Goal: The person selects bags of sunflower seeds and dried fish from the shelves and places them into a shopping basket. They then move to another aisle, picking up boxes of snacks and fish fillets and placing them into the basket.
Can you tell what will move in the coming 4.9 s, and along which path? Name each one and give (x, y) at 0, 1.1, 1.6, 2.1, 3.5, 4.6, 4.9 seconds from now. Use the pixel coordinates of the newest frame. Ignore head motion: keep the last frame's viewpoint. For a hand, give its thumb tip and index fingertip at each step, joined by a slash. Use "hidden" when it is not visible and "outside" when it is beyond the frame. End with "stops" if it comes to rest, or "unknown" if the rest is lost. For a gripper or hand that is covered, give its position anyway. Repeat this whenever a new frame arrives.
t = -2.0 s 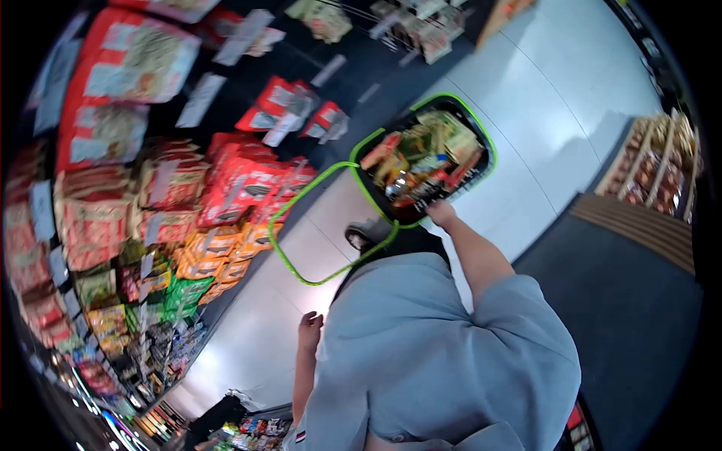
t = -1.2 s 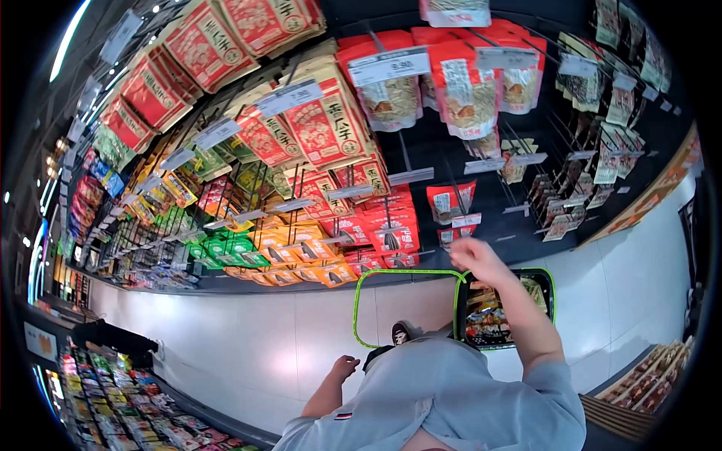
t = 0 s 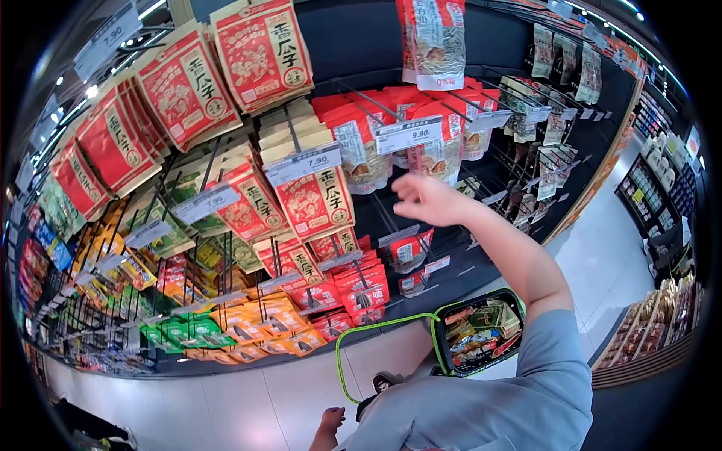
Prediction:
red bag of dark sunflower seeds: (434, 39) (463, 36) (542, 55) (555, 204) (492, 329) (480, 340) (487, 337)
left hand: (345, 409)/(344, 411) (383, 416)/(382, 419) (410, 420)/(408, 423) (419, 417)/(415, 418) (411, 436)/(397, 436) (417, 439)/(404, 439) (413, 448)/(401, 448)
right hand: (400, 213)/(399, 190) (472, 45)/(462, 43) (562, 49)/(537, 48) (573, 192)/(555, 192) (491, 348)/(496, 343) (483, 344)/(484, 343) (495, 340)/(495, 335)

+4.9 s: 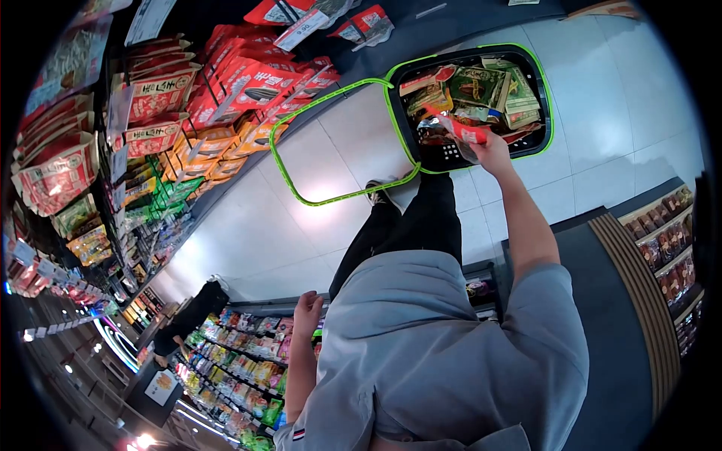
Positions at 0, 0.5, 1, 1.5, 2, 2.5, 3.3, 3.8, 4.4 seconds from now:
red bag of dark sunflower seeds: (460, 133) (435, 138) (441, 132) (455, 122) (455, 126) (456, 136) stops
left hand: (321, 299)/(315, 293) (329, 316)/(324, 311) (335, 313)/(329, 307) (326, 307)/(320, 303) (320, 300)/(314, 297) (314, 282)/(307, 277) (305, 207)/(305, 204) (303, 218)/(305, 218) (303, 219)/(306, 218)
right hand: (471, 143)/(475, 132) (456, 134)/(454, 130) (459, 135)/(458, 122) (461, 133)/(467, 132) (456, 136)/(467, 140) (453, 150)/(462, 147) (223, 134)/(223, 110) unknown

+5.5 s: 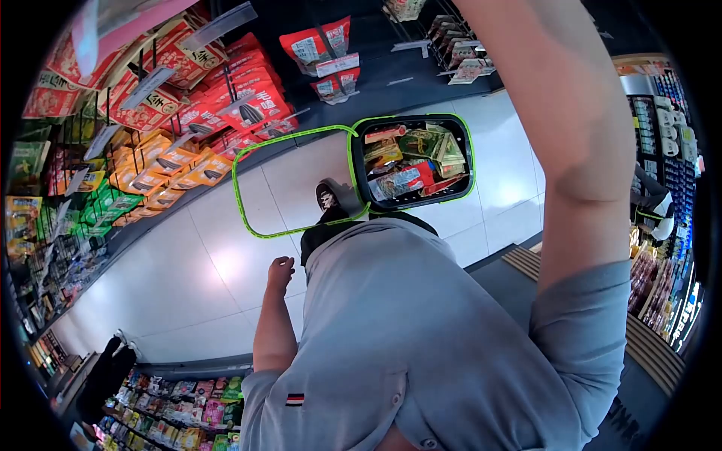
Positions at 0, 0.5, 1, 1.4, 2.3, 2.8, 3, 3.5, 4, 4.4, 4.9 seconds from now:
red bag of pale sunflower seeds: hidden (310, 53) (445, 133) (457, 164) (436, 135) stops

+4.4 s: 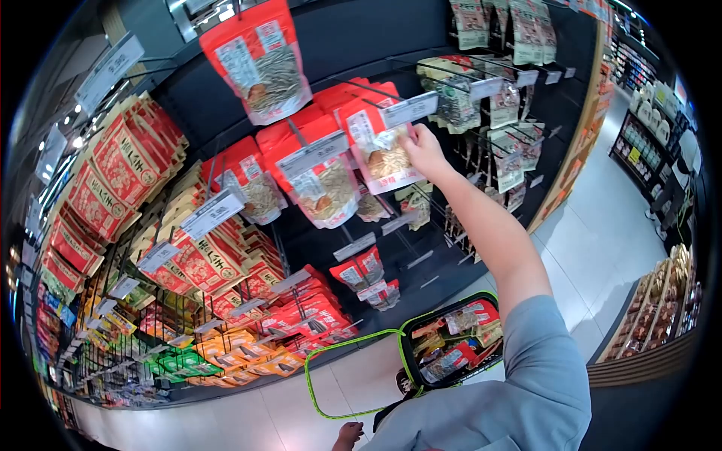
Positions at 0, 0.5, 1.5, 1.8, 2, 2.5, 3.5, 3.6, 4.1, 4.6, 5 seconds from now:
red bag of pale sunflower seeds: (381, 143) (432, 173) (477, 353) (502, 341) (499, 341) (489, 341) (484, 338) (486, 338) (496, 334) stops
left hand: (363, 423)/(362, 426) (383, 408)/(383, 408) (458, 376)/(450, 378) (441, 390)/(433, 391) (434, 398)/(425, 399) (423, 409)/(415, 410) (399, 418)/(394, 419) (387, 419)/(381, 419) (324, 405)/(313, 404) (322, 398)/(318, 401) (329, 407)/(330, 410)
right hand: (399, 138)/(408, 138) (463, 165)/(455, 166) (486, 356)/(484, 355) (503, 341)/(505, 343) (500, 339)/(500, 344) (483, 337)/(490, 339) (470, 336)/(477, 343) (473, 337)/(481, 343) (465, 409)/(474, 409) (433, 443)/(442, 444) (407, 434)/(413, 436)

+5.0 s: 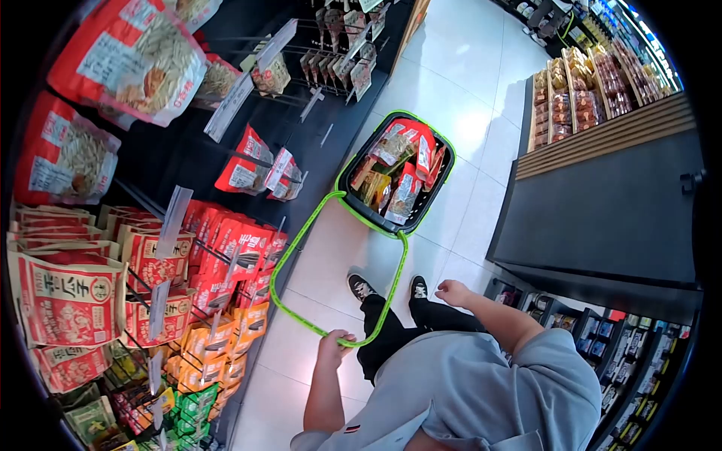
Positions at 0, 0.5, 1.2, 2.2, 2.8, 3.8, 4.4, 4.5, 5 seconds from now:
black shopping basket with green handle: (396, 174) (416, 148) (436, 112) (459, 66) (456, 41) (451, 24) (441, 39) (447, 33) (444, 33)
left hand: (342, 331)/(346, 332) (417, 255)/(420, 259) (419, 176)/(414, 183) (480, 87)/(477, 96) (475, 46)/(474, 52) (449, 23)/(448, 24) (435, 35)/(424, 34) (455, 29)/(445, 26) (493, 44)/(487, 48)
right hand: (436, 294)/(440, 291) (431, 262)/(427, 266) (470, 207)/(468, 212) (524, 116)/(522, 117) (514, 73)/(513, 77) (492, 45)/(497, 53) (529, 49)/(528, 53) (533, 51)/(533, 55) (527, 35)/(527, 38)

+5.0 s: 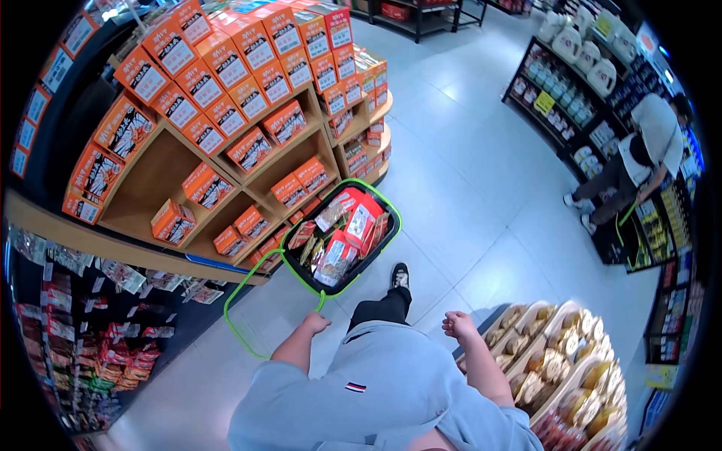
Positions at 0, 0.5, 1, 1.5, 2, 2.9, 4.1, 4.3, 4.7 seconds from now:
red and brown box of fish snacks: (338, 28) (338, 28) (338, 28) (338, 28) (323, 22) (374, 36) (304, 249) (310, 252) (311, 251)
left hand: (331, 322)/(323, 321) (379, 223)/(373, 224) (406, 246)/(407, 257) (371, 103)/(358, 107) (348, 14)/(325, 3) (387, 31)/(367, 24) (297, 253)/(301, 261) (303, 256)/(309, 264) (310, 255)/(314, 267)
right hand: (448, 313)/(446, 315) (491, 226)/(488, 229) (471, 141)/(471, 145) (411, 87)/(411, 93) (343, 20)/(336, 21) (394, 27)/(358, 36) (396, 182)/(399, 180) (397, 188)/(398, 185) (397, 177)/(399, 174)

